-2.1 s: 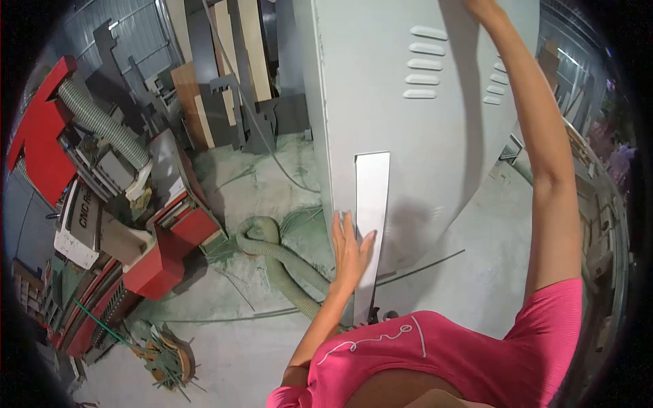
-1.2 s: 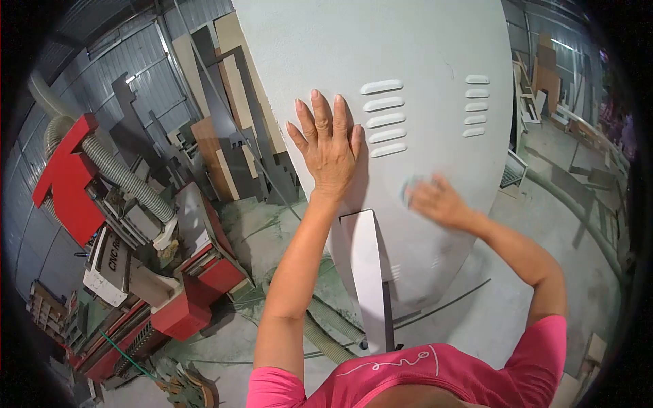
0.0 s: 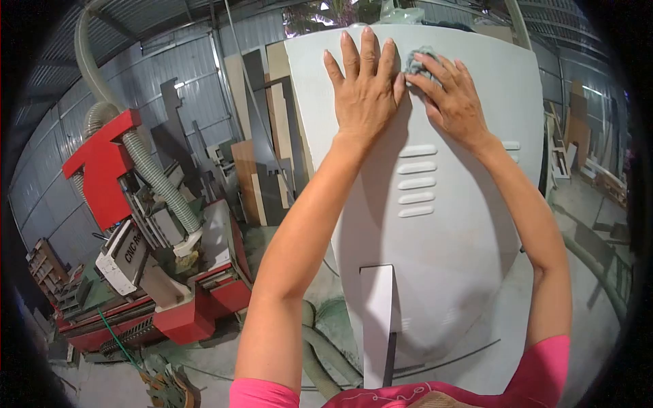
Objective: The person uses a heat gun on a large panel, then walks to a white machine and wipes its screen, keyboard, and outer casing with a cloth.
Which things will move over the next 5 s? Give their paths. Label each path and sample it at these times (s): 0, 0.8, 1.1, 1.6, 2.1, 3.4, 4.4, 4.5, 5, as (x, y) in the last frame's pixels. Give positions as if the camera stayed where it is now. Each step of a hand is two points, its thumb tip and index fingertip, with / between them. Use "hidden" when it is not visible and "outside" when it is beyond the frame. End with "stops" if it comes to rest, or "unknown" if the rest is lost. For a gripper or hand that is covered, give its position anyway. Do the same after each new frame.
light blue cloth: (422, 64) (447, 60) (453, 64) (456, 103) (466, 148) (538, 157) (489, 270) (495, 258) (508, 218)
right hand: (431, 94)/(415, 72) (450, 88)/(440, 63) (460, 86)/(451, 71) (466, 123)/(461, 119) (480, 162)/(480, 165) (539, 170)/(537, 164) (479, 285)/(482, 273) (486, 269)/(490, 257) (498, 233)/(501, 219)

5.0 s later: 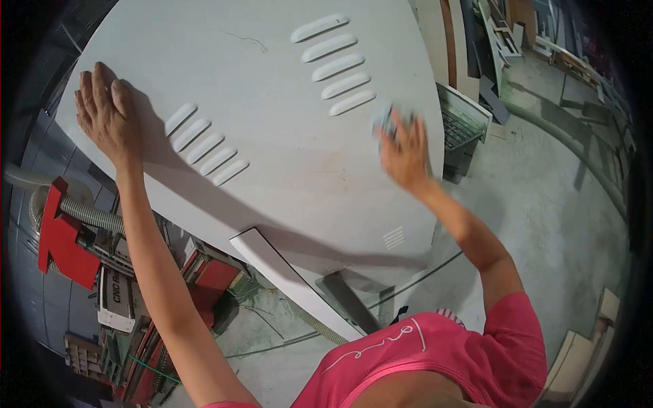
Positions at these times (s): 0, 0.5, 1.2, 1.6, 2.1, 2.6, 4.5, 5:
light blue cloth: (391, 122) (368, 8) (341, 198) (236, 22) (307, 220) hidden hidden hidden
right hand: (383, 146)/(373, 128) (368, 45)/(350, 15) (366, 202)/(346, 204) (244, 41)/(216, 11) (337, 219)/(316, 225) (161, 70)/(130, 55) unknown

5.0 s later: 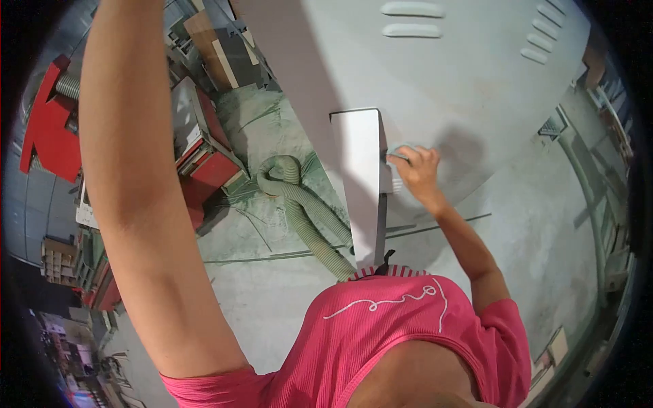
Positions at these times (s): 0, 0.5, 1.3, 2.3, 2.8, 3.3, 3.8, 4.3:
light blue cloth: hidden hidden (484, 99) (463, 174) (499, 145) (545, 101) (529, 136) (521, 150)

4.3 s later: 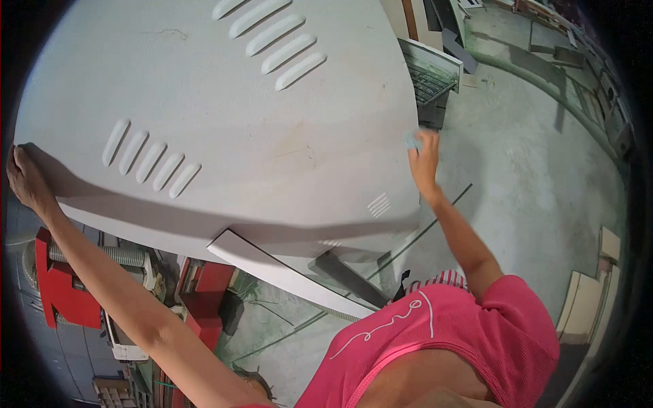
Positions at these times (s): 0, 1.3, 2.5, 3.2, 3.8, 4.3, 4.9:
light blue cloth: (413, 141) hidden (236, 125) (194, 128) (95, 123) (69, 202) (117, 229)

